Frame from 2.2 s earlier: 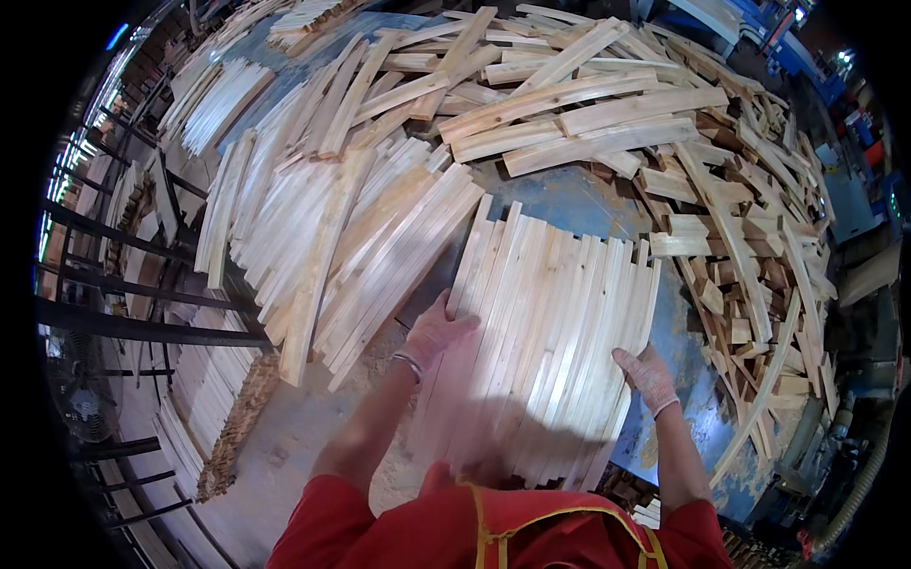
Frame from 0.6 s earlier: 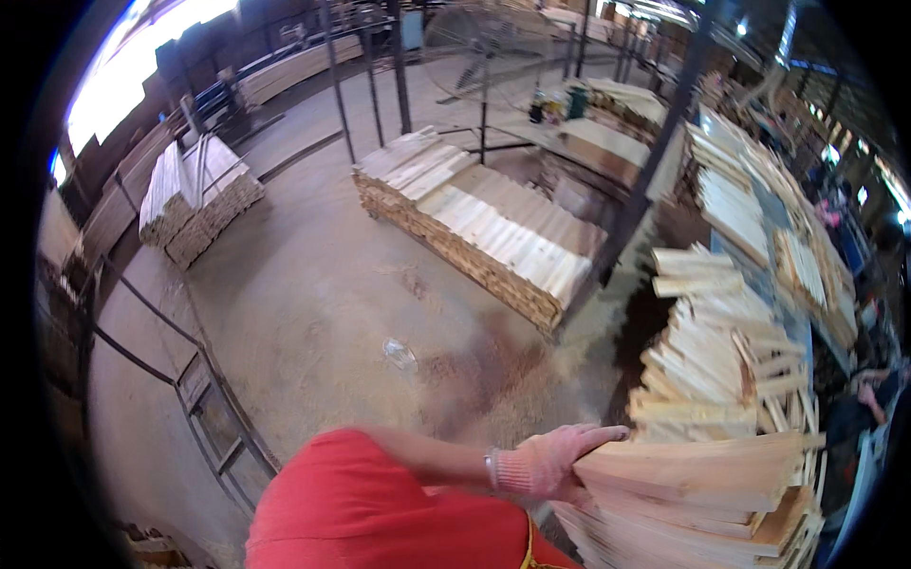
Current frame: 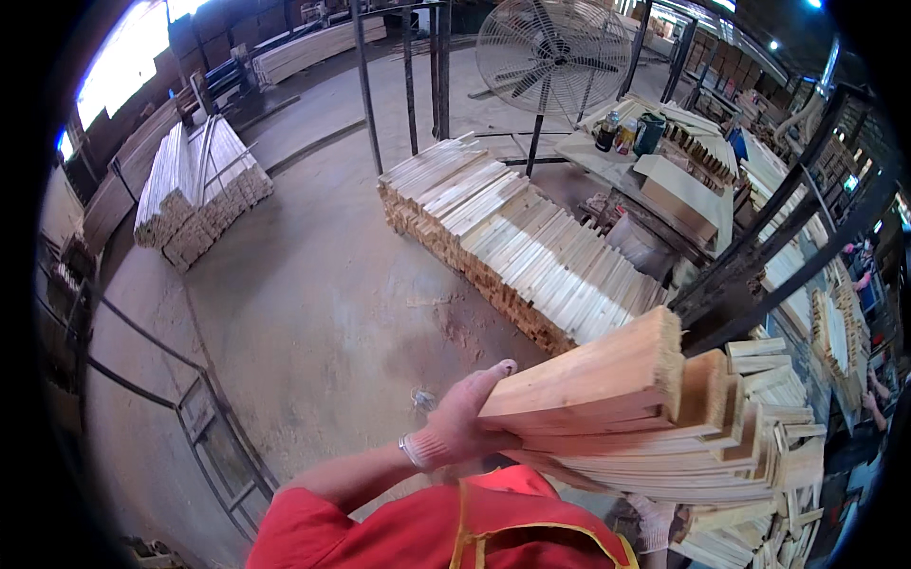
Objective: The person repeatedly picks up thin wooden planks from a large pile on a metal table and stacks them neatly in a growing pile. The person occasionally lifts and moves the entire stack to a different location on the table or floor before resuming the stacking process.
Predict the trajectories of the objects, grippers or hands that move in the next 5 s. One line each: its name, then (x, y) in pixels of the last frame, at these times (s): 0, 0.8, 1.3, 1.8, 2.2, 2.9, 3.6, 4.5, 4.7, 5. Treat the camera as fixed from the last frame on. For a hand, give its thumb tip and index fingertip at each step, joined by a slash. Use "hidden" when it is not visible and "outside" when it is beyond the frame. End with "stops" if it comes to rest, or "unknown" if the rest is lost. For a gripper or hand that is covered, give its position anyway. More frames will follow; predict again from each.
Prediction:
wide bundle of wooden planks: (641, 420) (556, 250) (531, 239) (562, 265) (562, 265) hidden hidden hidden hidden hidden
left hand: (517, 444)/(511, 365) (518, 228)/(506, 221) (508, 219)/(502, 199) (494, 205)/(494, 201) (539, 319)/(555, 303) outside outside outside outside (678, 568)/(699, 556)
right hand: (631, 493)/(652, 470) (586, 291)/(588, 295) (548, 283)/(559, 289) (529, 304)/(544, 312) (522, 467)/(532, 484) outside unknown

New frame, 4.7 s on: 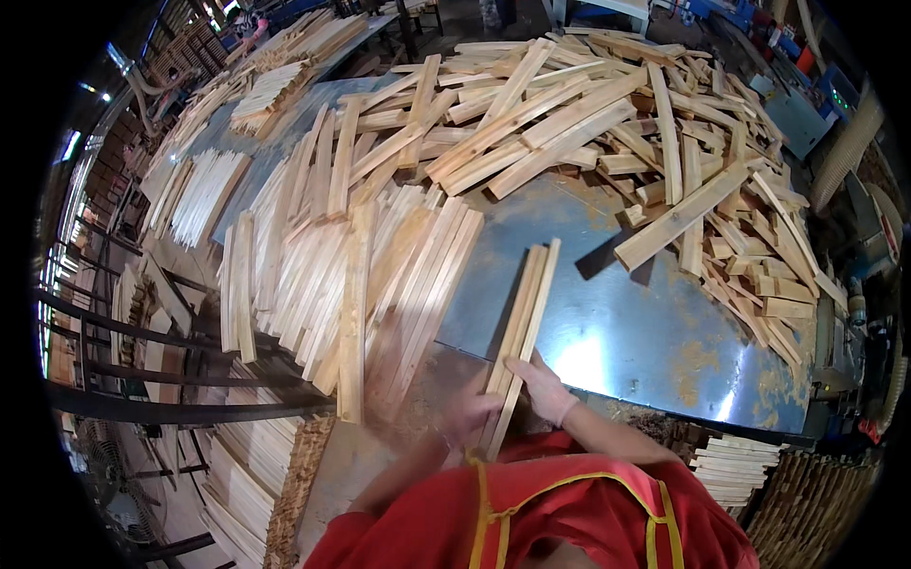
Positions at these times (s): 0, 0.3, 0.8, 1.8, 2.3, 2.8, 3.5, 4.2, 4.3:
small bunch of wooden planks: (520, 341) (474, 287) (469, 302) (469, 302) hidden hidden hidden hidden hidden
tan wooden plank: (686, 213) (686, 213) (631, 212) (555, 318) (490, 284) (490, 284) hidden hidden hidden
pale wooden plank: (665, 131) (665, 131) (665, 131) (665, 131) (547, 252) (520, 279) hidden hidden hidden
pale wooden plank: hidden hidden hidden (569, 227) (569, 227) (557, 180) (552, 264) (504, 305) (508, 303)
yellowish wooden plank: hidden hidden hidden hidden hidden hidden (631, 134) (631, 134) (682, 143)
left hand: (504, 395)/(509, 370) (462, 348)/(444, 318) (570, 326)/(559, 295) (526, 352)/(524, 339) (479, 348)/(473, 343) (490, 327)/(481, 304) (508, 349)/(500, 314) (493, 349)/(489, 322) (493, 348)/(491, 322)
right hand: (510, 368)/(515, 350) (457, 332)/(469, 325) (608, 287)/(625, 258) (516, 403)/(506, 393) (565, 288)/(569, 263) (602, 176)/(608, 159) (553, 287)/(569, 266) (624, 183)/(635, 161) (652, 160)/(665, 136)

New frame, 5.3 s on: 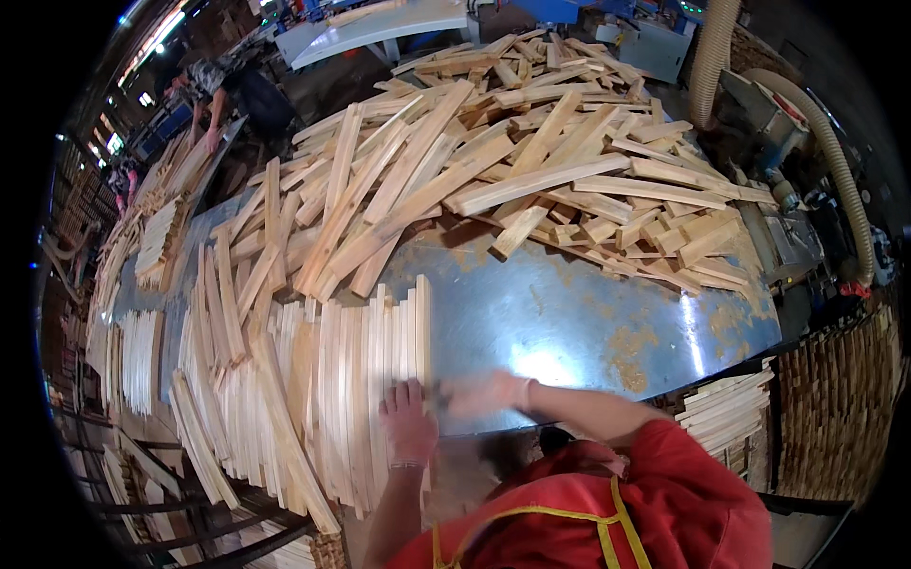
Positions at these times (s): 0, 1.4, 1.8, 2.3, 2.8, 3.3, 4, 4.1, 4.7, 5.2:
pair of wooden planks: (541, 182) (468, 357) (436, 373) (436, 373) hidden hidden hidden hidden hidden hidden
knotty tan wooden plank: hidden (470, 158) (399, 186) (357, 267) (357, 267) (357, 267) (339, 259) (352, 257) (407, 422) (351, 429)
pale wooden plank: hidden (647, 188) (619, 180) (553, 250) (463, 368) (446, 370) hidden hidden hidden hidden
tan wooden plank: hidden hidden hidden (519, 236) (519, 236) (494, 303) (445, 364) (451, 373) hidden hidden
thin pale wooden plank: hidden hidden hidden hidden (706, 266) (706, 266) (706, 266) (706, 266) (706, 266) (682, 264)
left hand: (430, 411)/(414, 384) (482, 439)/(449, 416) (445, 433)/(425, 412) (440, 431)/(428, 417) (478, 440)/(445, 409) (465, 433)/(442, 407) (462, 424)/(457, 399) (466, 425)/(457, 399) (427, 430)/(431, 416) (494, 411)/(463, 378)
right hand: (452, 413)/(446, 400) (469, 367)/(482, 383) (495, 218)/(500, 191) (561, 264)/(551, 239) (465, 427)/(473, 413) (503, 345)/(505, 315) (413, 292)/(410, 248) (436, 311)/(431, 269) (520, 428)/(505, 386) (670, 304)/(685, 283)

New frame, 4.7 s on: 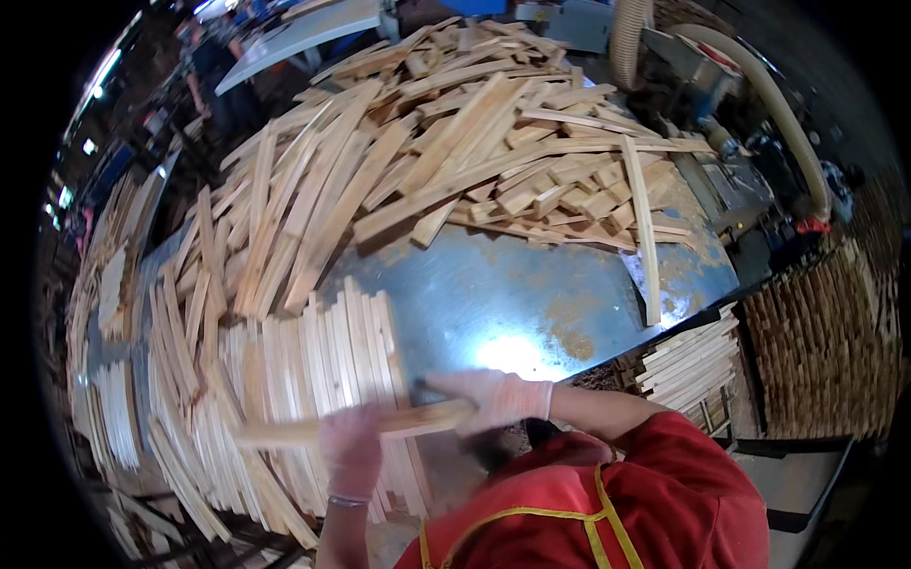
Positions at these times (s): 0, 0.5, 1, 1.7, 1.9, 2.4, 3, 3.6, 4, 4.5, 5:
knotty tan wooden plank: (356, 424) (307, 436) stops
thin pale wooden plank: (643, 228) (613, 221) (425, 313) (398, 362) hidden hidden hidden hidden hidden hidden hidden
pale wooden plank: hidden hidden (557, 156) (486, 330) (410, 353) (408, 363) hidden hidden hidden hidden hidden
yellowish wooden plank: hidden hidden hidden (464, 169) (464, 169) (463, 161) (423, 356) (409, 350) hidden hidden hidden
knotty wooden plank: hidden hidden hidden hidden hidden hidden hidden (597, 230) (573, 248) stops
tan wooden plank: hidden hidden hidden hidden hidden (401, 197) (401, 197) (401, 197) (391, 203) (395, 188) (446, 356)
pale wooden plank: hidden hidden hidden hidden hidden (590, 138) (590, 138) (590, 138) (590, 138) (481, 120) (476, 352)
left hand: (373, 429)/(375, 413) (436, 401)/(399, 372) (428, 387)/(403, 364) (433, 396)/(398, 368) (437, 386)/(408, 368) (420, 403)/(407, 378) (433, 387)/(410, 361) (446, 373)/(417, 337) (382, 270)/(345, 243) (374, 263)/(343, 234) (498, 439)/(471, 424)
right hand: (458, 414)/(438, 374) (606, 267)/(620, 244) (519, 174)/(516, 138) (506, 349)/(517, 331) (439, 424)/(442, 411) (420, 215)/(417, 220) (461, 469)/(465, 461) (580, 249)/(571, 252) (588, 247)/(573, 238) (550, 153)/(538, 129) (501, 408)/(500, 376)

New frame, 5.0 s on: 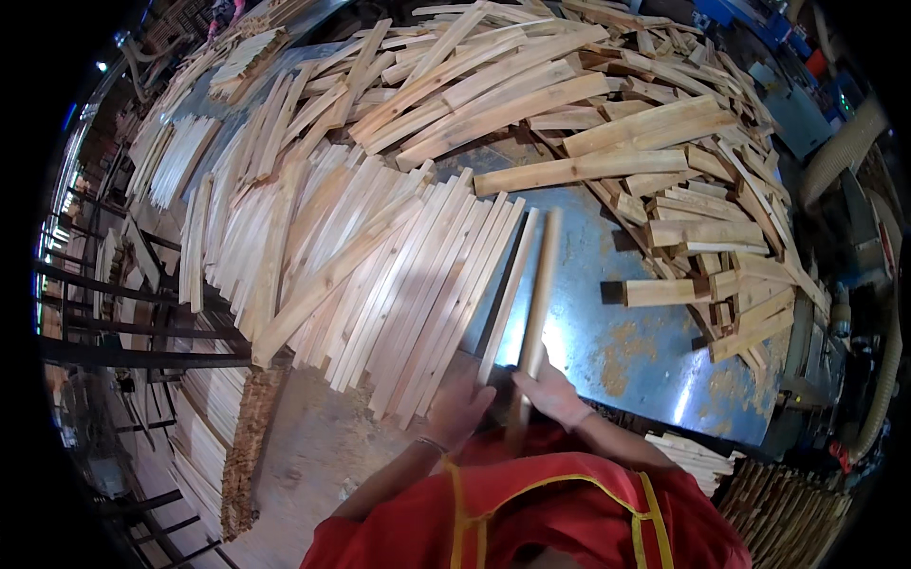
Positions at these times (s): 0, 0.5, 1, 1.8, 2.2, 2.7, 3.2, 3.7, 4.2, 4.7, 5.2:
knotty wooden plank: (676, 290) (674, 291) (623, 337) (517, 316) (508, 287) hidden hidden hidden hidden hidden hidden
tan wooden plank: (508, 296) (492, 275) hidden hidden hidden hidden hidden hidden hidden hidden hidden
pale wooden plank: (537, 313) (505, 283) hidden hidden hidden hidden hidden hidden hidden hidden hidden
yellowish wooden plank: (752, 330) (752, 330) (752, 330) (539, 306) (521, 290) hidden hidden hidden hidden hidden hidden
yellowish wooden plank: hidden hidden hidden (622, 156) (622, 156) (622, 161) (533, 299) (536, 280) hidden hidden hidden
knotty wooden plank: (576, 171) (576, 171) (576, 171) (576, 171) (576, 171) (576, 171) (576, 171) (568, 150) (580, 285) (537, 320) hidden
bundle of wooden planks: hidden hidden hidden hidden hidden hidden hidden hidden hidden (491, 319) (515, 318)
left hand: (492, 399)/(481, 369) (502, 368)/(493, 323) (544, 394)/(546, 341) (494, 399)/(491, 369) (488, 355)/(483, 334) (490, 357)/(485, 336) (520, 361)/(507, 316) (506, 351)/(515, 326) (517, 349)/(517, 319) (378, 386)/(382, 385) (474, 302)/(446, 302)
right hand: (517, 375)/(537, 349) (662, 287)/(649, 288) (706, 369)/(707, 373) (506, 378)/(526, 347) (576, 210)/(574, 217) (600, 168)/(591, 168) (493, 440)/(493, 424) (542, 151)/(539, 159) (565, 328)/(575, 313) (539, 313)/(564, 295) (558, 289)/(571, 272)

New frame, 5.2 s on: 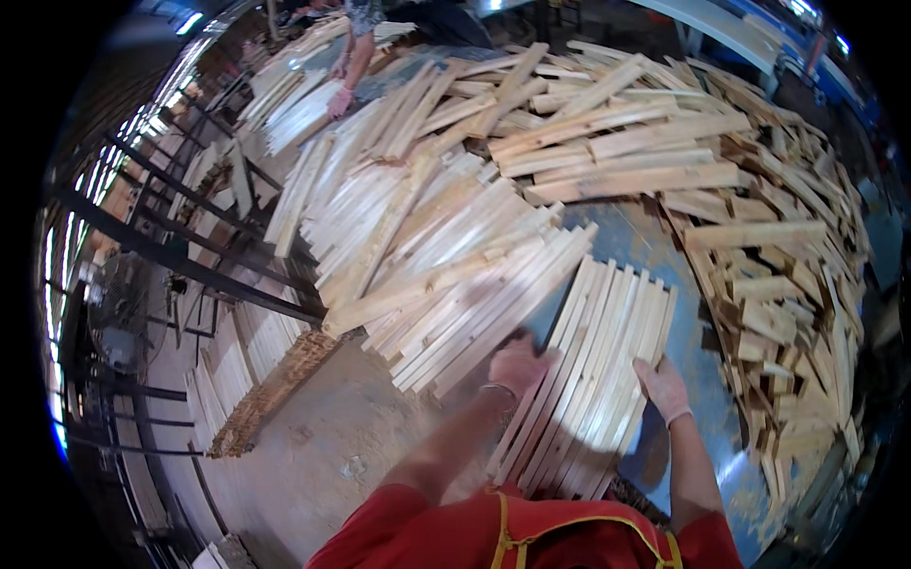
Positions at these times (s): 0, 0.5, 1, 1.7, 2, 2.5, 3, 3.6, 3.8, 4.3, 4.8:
knotty tan wooden plank: (434, 277) (434, 277) (434, 277) (434, 277) (434, 277) (441, 287) (409, 253) (407, 242) (410, 235) hidden hidden
bundle of wooden planks: (587, 377) (696, 267) (589, 360) (569, 373) (559, 370) (549, 349) (549, 349) (549, 349) (549, 349) (553, 347) (548, 326)
reddish-streaked wooden plank: hidden hidden hidden hidden hidden (596, 189) (533, 296) (486, 254) (466, 243) (435, 261) (435, 261)
left hand: (559, 352)/(531, 341) (648, 300)/(600, 221) (510, 352)/(526, 328) (460, 407)/(463, 414) (457, 430)/(459, 421) (414, 311)/(407, 276) (385, 265)/(367, 237) (423, 319)/(395, 264) (415, 308)/(398, 255) (531, 377)/(531, 357) (569, 395)/(578, 396)
right hand: (638, 366)/(654, 353) (736, 320)/(759, 300) (599, 424)/(628, 402) (612, 398)/(634, 374) (596, 338)/(599, 296) (544, 254)/(558, 231) (471, 291)/(499, 281) (422, 318)/(450, 296) (539, 347)/(571, 320) (569, 396)/(597, 383) (582, 355)/(590, 364)

